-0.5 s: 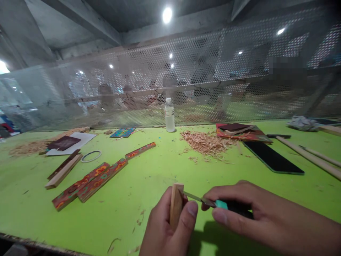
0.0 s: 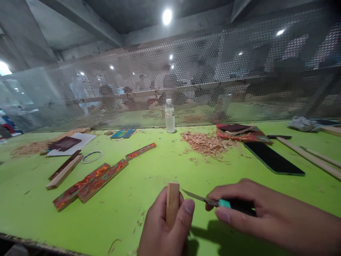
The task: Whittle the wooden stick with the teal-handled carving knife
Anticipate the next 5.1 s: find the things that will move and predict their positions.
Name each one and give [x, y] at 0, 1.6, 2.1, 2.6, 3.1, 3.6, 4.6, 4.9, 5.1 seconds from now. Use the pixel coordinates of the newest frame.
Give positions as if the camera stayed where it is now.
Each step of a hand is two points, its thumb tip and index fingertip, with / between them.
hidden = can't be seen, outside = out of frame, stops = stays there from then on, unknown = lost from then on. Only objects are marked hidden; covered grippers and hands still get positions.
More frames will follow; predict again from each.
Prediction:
plain wooden stick: [172, 210] hidden hidden [171, 203] [168, 219] [181, 212] [179, 210] [172, 194] [171, 195]
teal-handled carving knife: [224, 204] [220, 179] [218, 175] [207, 183] [204, 184] [203, 184] [203, 188] [211, 181] [211, 184]
right hand: [213, 217]/[205, 210] [206, 170]/[202, 175] [215, 163]/[204, 167] [199, 185]/[192, 182] [196, 188]/[191, 187] [195, 188]/[191, 187] [195, 193]/[189, 189] [197, 188]/[194, 187] [198, 202]/[195, 191]

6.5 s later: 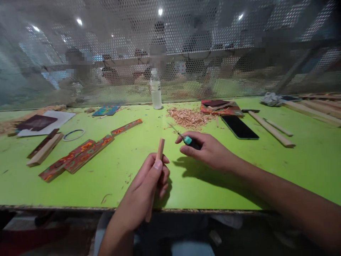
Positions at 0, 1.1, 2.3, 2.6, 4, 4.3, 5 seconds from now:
plain wooden stick: [155, 179] [159, 176] [164, 172] [164, 175] [163, 172] [164, 170] [164, 173]
teal-handled carving knife: [188, 140] [183, 153] [187, 144] [182, 160] [181, 159] [187, 133] [185, 153]
left hand: [164, 159]/[170, 166] [175, 160]/[170, 158] [179, 165]/[174, 164] [178, 163]/[174, 161] [171, 163]/[171, 167] [172, 162]/[171, 175] [180, 167]/[175, 172]
right hand: [176, 150]/[177, 147] [182, 161]/[186, 160] [184, 147]/[189, 151] [183, 159]/[188, 161] [185, 157]/[188, 160] [188, 140]/[191, 145] [184, 155]/[191, 159]

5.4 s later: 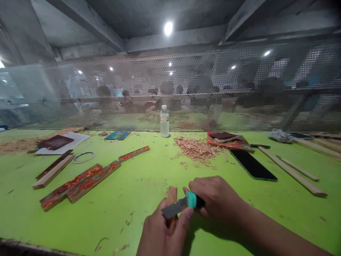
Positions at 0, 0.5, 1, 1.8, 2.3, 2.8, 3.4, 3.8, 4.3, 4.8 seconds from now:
plain wooden stick: [171, 214] [170, 208] [173, 214] [172, 213] [173, 215] [172, 216] [174, 214] [174, 213] [171, 210] [168, 206]
teal-handled carving knife: [191, 200] [195, 175] [192, 201] [204, 173] [194, 196] [193, 200] [193, 200] [201, 166] [191, 201] [204, 162]
left hand: [186, 205]/[181, 200] [179, 200]/[183, 212] [187, 207]/[178, 193] [180, 201]/[181, 217] [179, 209]/[174, 199] [186, 209]/[179, 200] [178, 211]/[176, 199] [177, 209]/[177, 207] unknown
right hand: [189, 197]/[196, 205] [194, 180]/[201, 186] [196, 202]/[201, 204] [200, 176]/[208, 182] [196, 191]/[201, 196] [194, 200]/[201, 205] [196, 198]/[203, 202] [200, 174]/[205, 180] [194, 203]/[199, 206] [201, 165]/[209, 173]

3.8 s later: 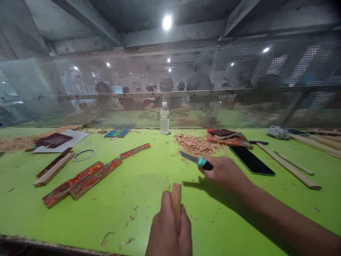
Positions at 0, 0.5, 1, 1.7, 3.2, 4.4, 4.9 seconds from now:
plain wooden stick: [176, 208] [174, 205] [171, 201] [173, 209] [173, 207] [174, 206] [174, 212]
teal-handled carving knife: [202, 162] [192, 196] [205, 159] [194, 195] [193, 187] [206, 158] [192, 195]
right hand: [201, 170]/[206, 176] [196, 198]/[201, 200] [201, 161]/[210, 169] [197, 197]/[204, 200] [197, 187]/[199, 190] [200, 163]/[206, 170] [195, 196]/[200, 199]

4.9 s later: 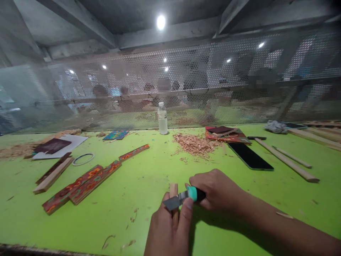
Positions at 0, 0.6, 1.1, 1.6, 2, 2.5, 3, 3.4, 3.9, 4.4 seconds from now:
plain wooden stick: [174, 211] [170, 203] [172, 212] [172, 206] [170, 212] [168, 203] [171, 206] [172, 199] [171, 206] [174, 206]
teal-handled carving knife: [192, 193] [195, 174] [190, 198] [203, 155] [189, 196] [205, 161] [190, 186] [210, 153] [191, 192] [209, 150]
left hand: [187, 197]/[183, 191] [186, 196]/[185, 208] [194, 202]/[187, 190] [186, 196]/[179, 224] [195, 202]/[189, 204] [182, 194]/[181, 211] [185, 195]/[186, 194] [177, 190]/[183, 205] [186, 198]/[178, 193] [181, 200]/[181, 204]
right hand: [195, 195]/[200, 198] [194, 178]/[201, 183] [193, 196]/[198, 200] [198, 161]/[204, 168] [189, 192]/[197, 198] [201, 163]/[208, 170] [193, 187]/[197, 191] [203, 154]/[210, 163] [196, 194]/[200, 196] [202, 156]/[207, 164]

